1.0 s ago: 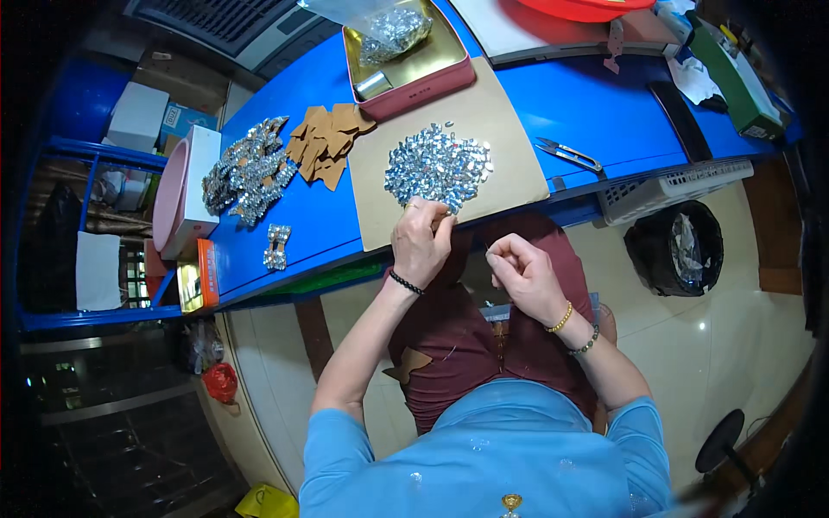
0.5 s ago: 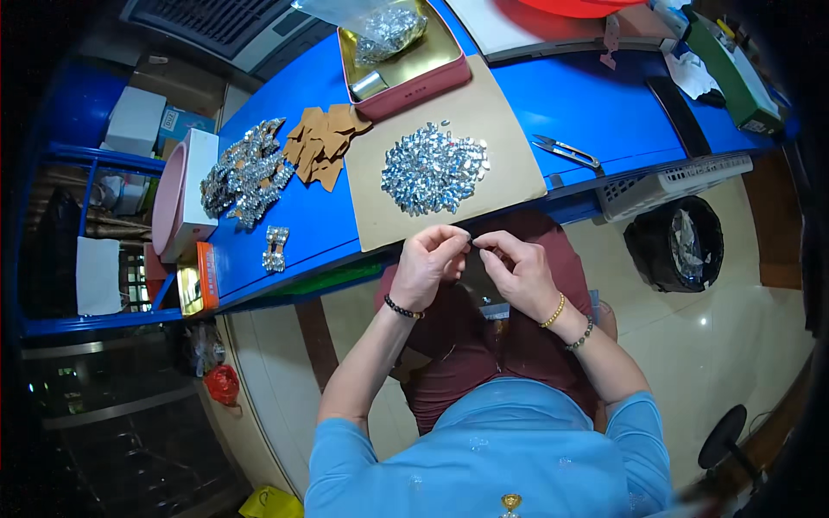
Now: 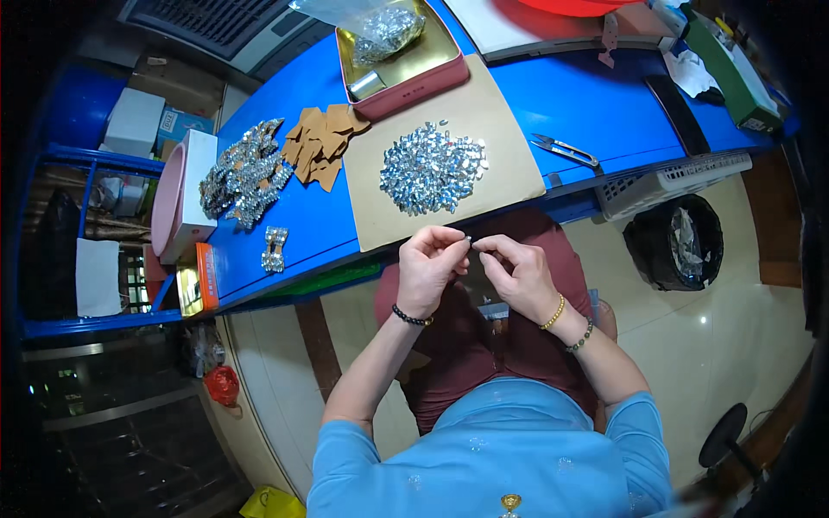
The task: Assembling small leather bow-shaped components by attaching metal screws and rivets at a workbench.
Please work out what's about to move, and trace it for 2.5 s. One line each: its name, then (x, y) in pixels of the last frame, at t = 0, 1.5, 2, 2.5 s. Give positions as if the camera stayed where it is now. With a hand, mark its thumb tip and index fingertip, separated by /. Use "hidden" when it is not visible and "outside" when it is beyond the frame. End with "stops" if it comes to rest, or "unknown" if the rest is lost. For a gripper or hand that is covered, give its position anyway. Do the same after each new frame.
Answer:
small silver rhinestone piece: hidden hidden (456, 208) (474, 235)
thin thread with strung silver pieces: (475, 247) (504, 244) (498, 243) (484, 243)
left hand: (465, 242)/(461, 238) (470, 245)/(469, 241) (455, 213)/(451, 210) (472, 238)/(468, 236)
right hand: (489, 255)/(483, 245) (504, 236)/(504, 242) (493, 246)/(492, 245) (492, 250)/(488, 242)

